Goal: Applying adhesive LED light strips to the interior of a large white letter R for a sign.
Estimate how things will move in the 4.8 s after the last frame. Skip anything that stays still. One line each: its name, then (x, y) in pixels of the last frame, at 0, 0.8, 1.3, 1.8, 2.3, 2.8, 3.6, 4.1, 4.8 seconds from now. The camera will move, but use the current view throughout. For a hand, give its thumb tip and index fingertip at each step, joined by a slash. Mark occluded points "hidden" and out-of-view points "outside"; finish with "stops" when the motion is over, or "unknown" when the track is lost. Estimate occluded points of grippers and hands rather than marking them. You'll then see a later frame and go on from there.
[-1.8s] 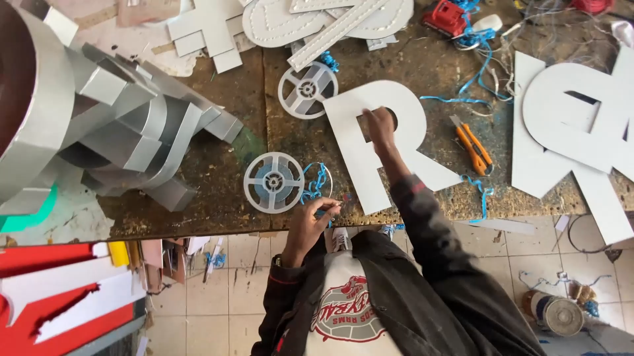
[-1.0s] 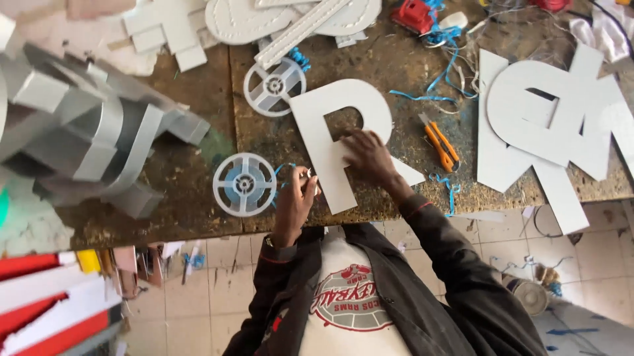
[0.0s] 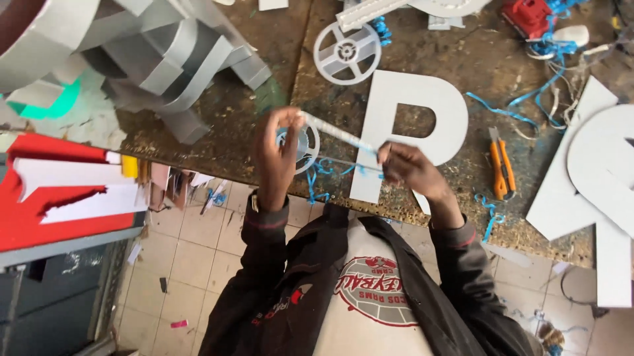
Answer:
large white letter R: (408, 143) (408, 143) (408, 143) (408, 143) (409, 146) (407, 126) stops
plastic reel with blue LED strip roll: (295, 144) (301, 107) (303, 103) (303, 146) (295, 186) stops
white adhesive LED strip: (340, 135) (438, 151) (478, 165) (508, 176) (440, 154) (457, 140) (421, 147) (400, 117) (400, 127)
left hand: (304, 122)/(300, 123) (299, 110)/(291, 125) (330, 129)/(313, 100) (337, 171)/(327, 126) (403, 137)/(387, 111) (420, 108)/(444, 134) (418, 158)/(427, 141) (390, 106)/(396, 103) (394, 114)/(396, 115)
right hand: (388, 157)/(381, 163) (602, 143)/(604, 146) unknown

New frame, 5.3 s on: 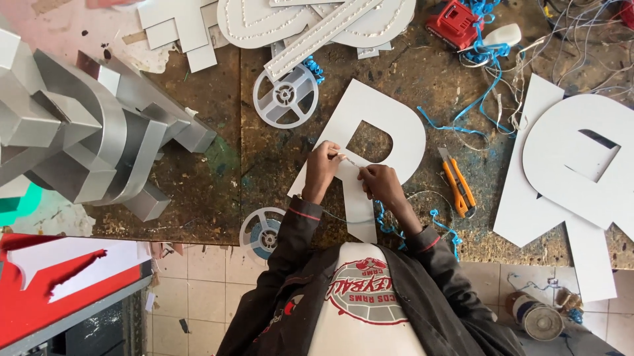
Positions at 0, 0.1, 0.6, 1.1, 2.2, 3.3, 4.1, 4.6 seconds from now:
white adhesive LED strip: (352, 163) (351, 163) (349, 162) (350, 162) (349, 161) (348, 162) (352, 166) (372, 184)
right hand: (359, 169)/(359, 182) (359, 169)/(358, 182) (357, 169)/(360, 183) (358, 171)/(361, 183) (358, 170)/(362, 183) (357, 171)/(361, 186) (365, 176)/(372, 191) (443, 218)/(449, 217)

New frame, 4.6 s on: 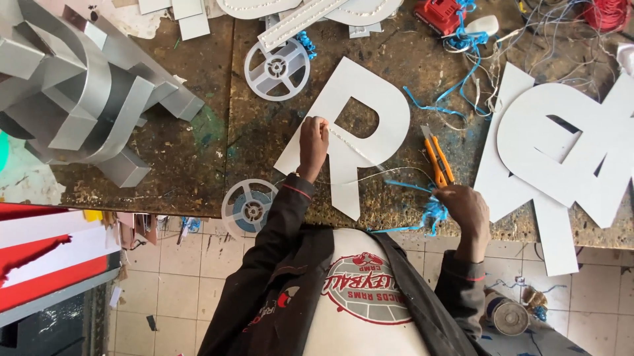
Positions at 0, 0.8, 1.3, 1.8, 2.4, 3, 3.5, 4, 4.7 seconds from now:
large white letter R: (345, 139) (345, 139) (347, 140) (349, 126) (354, 130) (350, 125) (347, 130) stops
empty white plastic reel: (276, 68) (276, 68) (276, 68) (276, 68) (276, 68) (276, 68) (263, 97) (188, 36) (188, 36)
white adhesive LED strip: (362, 155) (360, 150) (351, 147) (349, 145) (350, 150) (344, 150) (340, 148) (337, 144) (338, 149)
left hand: (327, 128)/(326, 125) (358, 154)/(359, 145) (364, 170)/(328, 145) (339, 164)/(336, 125) (333, 158)/(322, 127) (319, 145)/(320, 118) (282, 123)/(268, 121) (275, 97)/(272, 90) (341, 136)/(343, 130)
right hand: (428, 189)/(433, 190) (360, 151)/(366, 162) (356, 152)/(365, 163) (349, 157)/(351, 162) (337, 171)/(342, 163) (333, 169)/(337, 156) (335, 165)/(337, 158) (331, 163)/(334, 157) (331, 167)/(331, 164)

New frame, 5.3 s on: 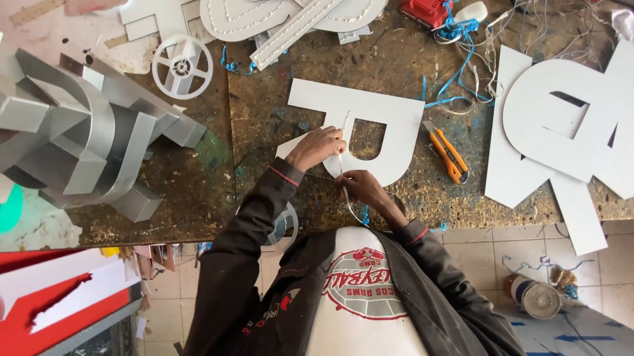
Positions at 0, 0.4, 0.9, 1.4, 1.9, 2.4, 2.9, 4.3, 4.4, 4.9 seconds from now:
large white letter R: (349, 133) (349, 133) (349, 133) (349, 133) (349, 133) (349, 133) (350, 115) (348, 107) stops
white adhesive LED strip: (341, 161) (341, 161) (345, 162) (345, 162) (348, 163) (345, 158) (339, 143) stops
left hand: (341, 151)/(336, 151) (342, 156)/(337, 151) (343, 156)/(334, 155) (341, 152)/(338, 155) (337, 155)/(340, 154) (338, 158)/(340, 138) (332, 131)/(337, 101) (333, 132)/(332, 133) stops
right hand: (339, 180)/(336, 186) (336, 181)/(336, 190) (353, 178)/(356, 193) (359, 182)/(365, 194) (361, 177)/(371, 188) (364, 174)/(375, 184) (336, 162)/(344, 173) (337, 154)/(345, 170) (340, 155)/(346, 170) (345, 151)/(351, 164)

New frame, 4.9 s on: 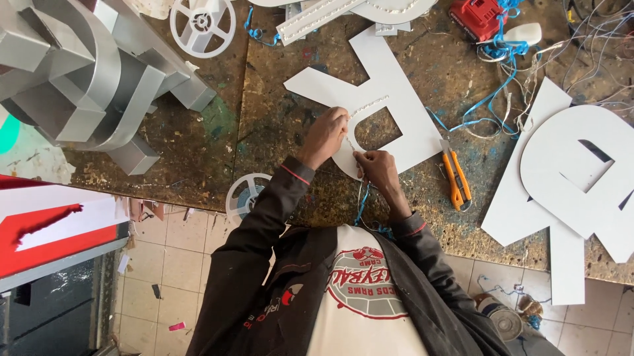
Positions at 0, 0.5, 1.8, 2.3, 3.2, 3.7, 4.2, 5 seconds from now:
large white letter R: (369, 109) (369, 109) (356, 110) (349, 118) stops
white adhesive LED strip: (350, 141) (351, 142) (339, 143) (327, 148) (328, 160) (328, 157) (329, 162) (333, 171)
left hand: (347, 131)/(341, 132) (348, 132)/(347, 130) (343, 161)/(337, 118) (318, 156)/(324, 135) (315, 150)/(325, 139) (316, 160)/(327, 145) (323, 154)/(326, 146) (333, 163)/(327, 162)
right hand: (354, 156)/(357, 170) (355, 156)/(359, 171) (403, 197)/(429, 184) (331, 177)/(341, 180) (329, 182)/(333, 185) (330, 185)/(333, 189) (331, 184)/(336, 190) (332, 184)/(339, 189)

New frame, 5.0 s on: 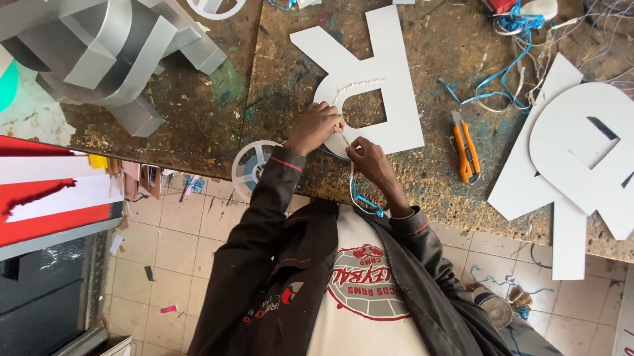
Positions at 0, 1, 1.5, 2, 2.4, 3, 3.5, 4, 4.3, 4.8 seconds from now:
large white letter R: (361, 86) (361, 86) (361, 86) (361, 86) (361, 86) (361, 86) (361, 86) (361, 86) (360, 87) (383, 87)
white adhesive LED strip: (343, 136) (349, 135) (352, 137) (356, 132) (359, 131) (356, 130) (355, 131) (341, 114) (338, 116) (340, 99)
left hand: (343, 130)/(336, 128) (344, 132)/(338, 131) (348, 136)/(344, 136) (346, 135)/(344, 135) (347, 131)/(342, 135) (344, 131)/(343, 134) (344, 138)/(343, 139) (377, 152)/(370, 125) (370, 159)/(372, 132) (330, 142)/(353, 132)
right hand: (343, 147)/(349, 154) (362, 144)/(369, 144) (367, 148)/(370, 147) (381, 134)/(385, 134) (382, 130)/(385, 132) (380, 126)/(385, 128) (381, 129)/(385, 130) (384, 124)/(396, 127) (390, 129)/(398, 135) (353, 147)/(358, 155)

